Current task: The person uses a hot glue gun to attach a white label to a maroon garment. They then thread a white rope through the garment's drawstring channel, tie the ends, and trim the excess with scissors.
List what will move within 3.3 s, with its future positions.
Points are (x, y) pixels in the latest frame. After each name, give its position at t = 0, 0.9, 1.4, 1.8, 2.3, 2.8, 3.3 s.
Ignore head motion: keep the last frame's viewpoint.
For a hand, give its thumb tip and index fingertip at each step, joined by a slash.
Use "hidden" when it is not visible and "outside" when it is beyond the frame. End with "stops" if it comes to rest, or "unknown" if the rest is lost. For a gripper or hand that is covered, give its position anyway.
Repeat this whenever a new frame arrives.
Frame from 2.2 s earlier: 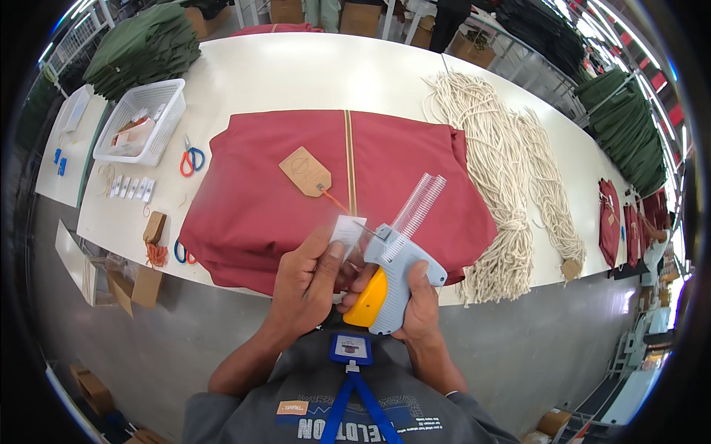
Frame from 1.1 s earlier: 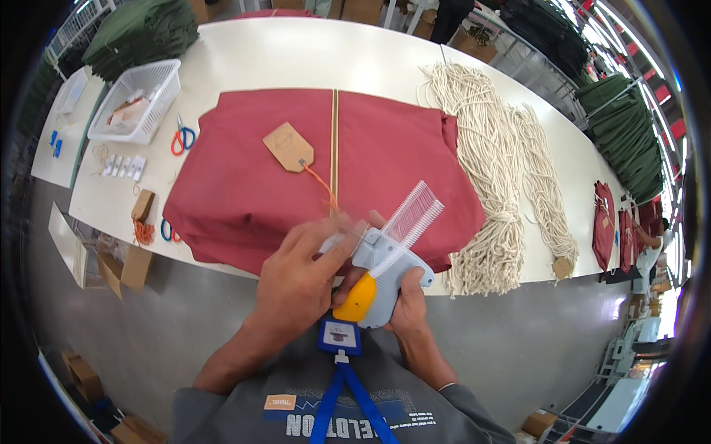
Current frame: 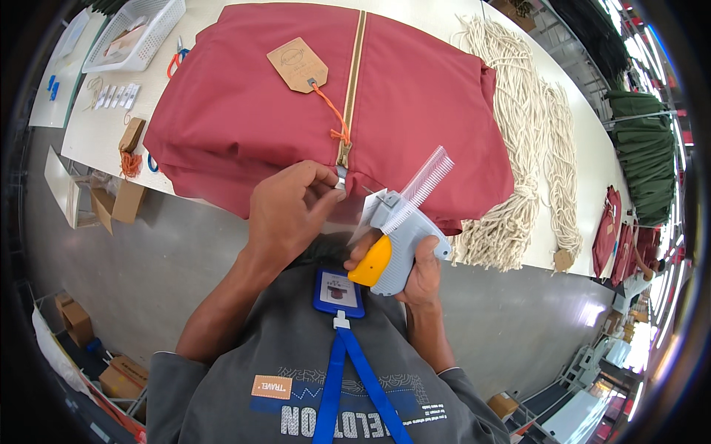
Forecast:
blue and yellow tagging gun: (400, 241) (400, 216) (407, 198) (412, 198) (400, 182) (401, 210) (375, 224)
white paper label: (368, 215) (367, 187) (381, 167) (379, 167) (371, 148) (367, 183) (332, 204)
left hand: (339, 193)/(329, 184) (305, 179)/(306, 182) (305, 197)/(304, 165) (309, 168)/(315, 158) (305, 151)/(312, 144) (295, 171)/(312, 161) (297, 176)/(306, 164)
right hand: (443, 237)/(371, 216) (459, 211)/(363, 192) (463, 194)/(377, 168) (477, 201)/(369, 161) (455, 169)/(370, 145) (457, 203)/(364, 170) (417, 207)/(338, 205)

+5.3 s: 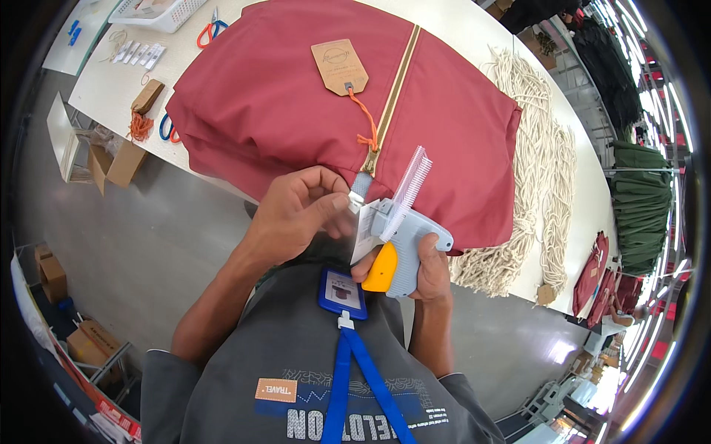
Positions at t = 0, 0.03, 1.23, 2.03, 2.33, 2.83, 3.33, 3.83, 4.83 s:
blue and yellow tagging gun: (400, 244) (400, 244) (380, 242) (385, 254) (384, 256) (379, 254) (368, 254) (366, 253) (410, 279)
white paper label: (366, 230) (366, 229) (345, 233) (348, 246) (346, 247) (342, 246) (340, 248) (342, 248) (319, 224)
left hand: (347, 195)/(345, 198) (347, 194)/(346, 198) (337, 211)/(334, 208) (336, 212)/(335, 214) (335, 213)/(333, 213) (331, 219)/(328, 215) (326, 224)/(328, 218) (336, 224)/(331, 220) (314, 182)/(319, 185)
right hand: (439, 235)/(375, 222) (439, 235)/(375, 222) (424, 230)/(350, 219) (427, 243)/(355, 228) (424, 246)/(357, 236) (420, 241)/(349, 232) (414, 237)/(342, 230) (401, 235)/(348, 224) (427, 279)/(394, 259)

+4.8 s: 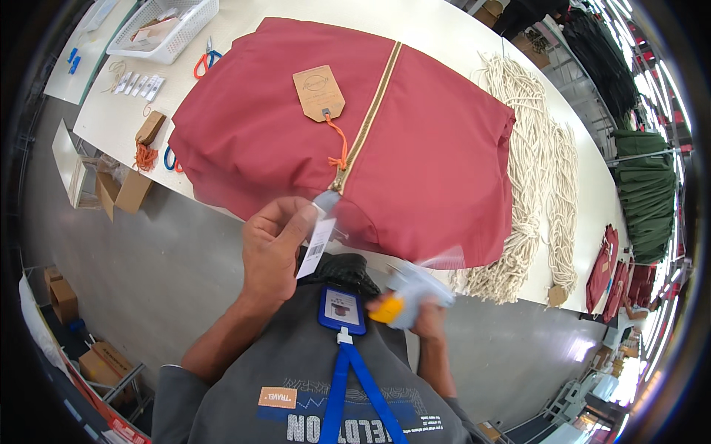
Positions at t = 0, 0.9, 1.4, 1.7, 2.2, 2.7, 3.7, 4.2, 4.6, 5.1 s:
blue and yellow tagging gun: (411, 293) (546, 270) (550, 287) (527, 288) (534, 276) stops
white paper label: (317, 246) (321, 226) (371, 193) (383, 163) stops
maroon zippered garment: (349, 135) (404, 152) (404, 152) (404, 152) (364, 147) (348, 105) (365, 137) (371, 137) (425, 174) (446, 179)
left hand: (307, 208)/(313, 210) (276, 175)/(291, 128) (292, 141)/(286, 118) (236, 200)/(239, 202) (289, 168)/(291, 183) (352, 161)/(344, 136) (295, 286)/(282, 268) (279, 279)/(270, 272) (256, 301)/(237, 294) (286, 311)/(272, 295)
right hand: (426, 292)/(395, 274) (554, 274)/(553, 266) (551, 289)/(550, 285) (530, 290)/(524, 287) (519, 257)/(525, 242) (440, 113)/(438, 102) (396, 142)/(419, 122) (396, 137)/(409, 129) (543, 246)/(542, 242) (560, 297)/(561, 295)

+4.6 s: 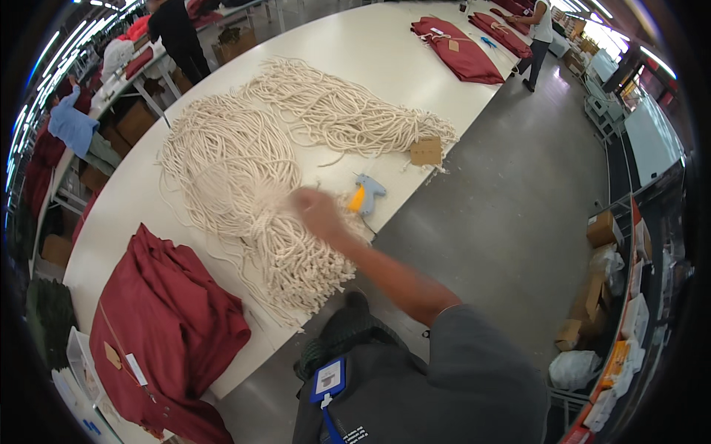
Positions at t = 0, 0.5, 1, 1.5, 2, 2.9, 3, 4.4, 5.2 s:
white drawstring rope: hidden (432, 131) (428, 128) (439, 122) (582, 139) outside outside outside outside
left hand: outside (263, 435)/(250, 434) (282, 431)/(280, 425) (280, 410)/(279, 404) (283, 377)/(281, 371) outside outside outside outside
right hand: (290, 204)/(287, 202) (441, 138)/(440, 135) (435, 120)/(436, 125) (466, 117)/(463, 119) unknown

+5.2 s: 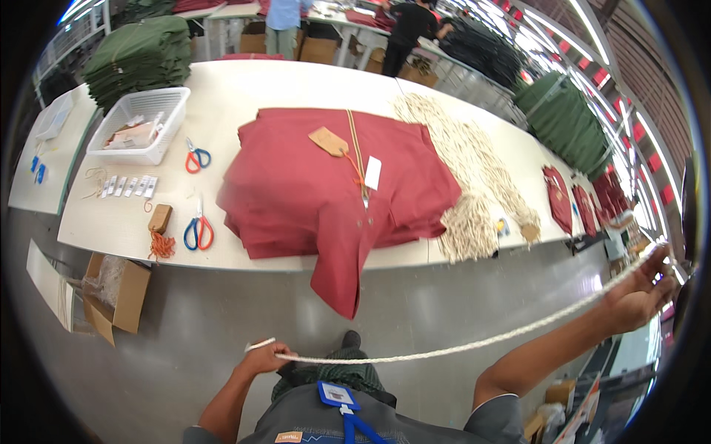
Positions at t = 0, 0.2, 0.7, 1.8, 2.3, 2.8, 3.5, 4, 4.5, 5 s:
white drawstring rope: (467, 347) (492, 294) (368, 156) (386, 154) (394, 169) (391, 164) (394, 167) (379, 164) (375, 160) (371, 153)
long metal threading needle: hidden hidden hidden hidden hidden (423, 258) (460, 264) (461, 239) (448, 201) (425, 191)
left hand: (294, 358)/(288, 357) (289, 347)/(282, 349) (341, 211)/(364, 212) (413, 223)/(404, 195) (416, 236)/(415, 231) (413, 230)/(409, 227) (422, 229)/(423, 223) (441, 221)/(437, 218) (429, 212)/(427, 212) (423, 215)/(422, 216)
right hand: (666, 280)/(664, 265) (653, 162)/(646, 146) (409, 133)/(400, 137) (417, 221)/(414, 215) (429, 247)/(429, 250) (423, 273)/(424, 264) (470, 272)/(469, 272) (473, 243)/(470, 244) (456, 197)/(450, 198) (429, 209)/(422, 204)

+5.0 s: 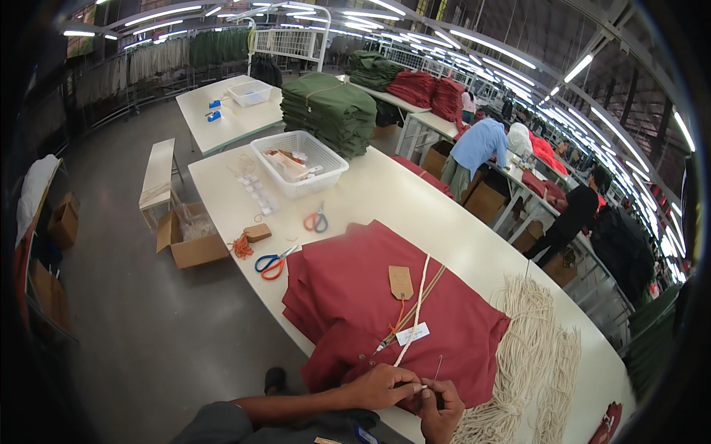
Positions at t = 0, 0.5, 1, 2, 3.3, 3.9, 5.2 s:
white drawstring rope: (418, 311) (411, 309) (407, 317) (405, 343) stops
long metal threading needle: (437, 373) (432, 377) (437, 385) (454, 381) (443, 368) stops
left hand: (416, 391)/(417, 392) (409, 395)/(409, 392) (414, 405)/(415, 401) (395, 382)/(405, 378) (400, 380)/(405, 381) (398, 383)/(403, 382) (403, 388)/(407, 390)
right hand: (425, 389)/(424, 382) (420, 391)/(420, 389) (423, 397)/(423, 398) (435, 388)/(433, 385) (438, 367)/(431, 371) (442, 368)/(435, 372) (436, 365)/(434, 373)

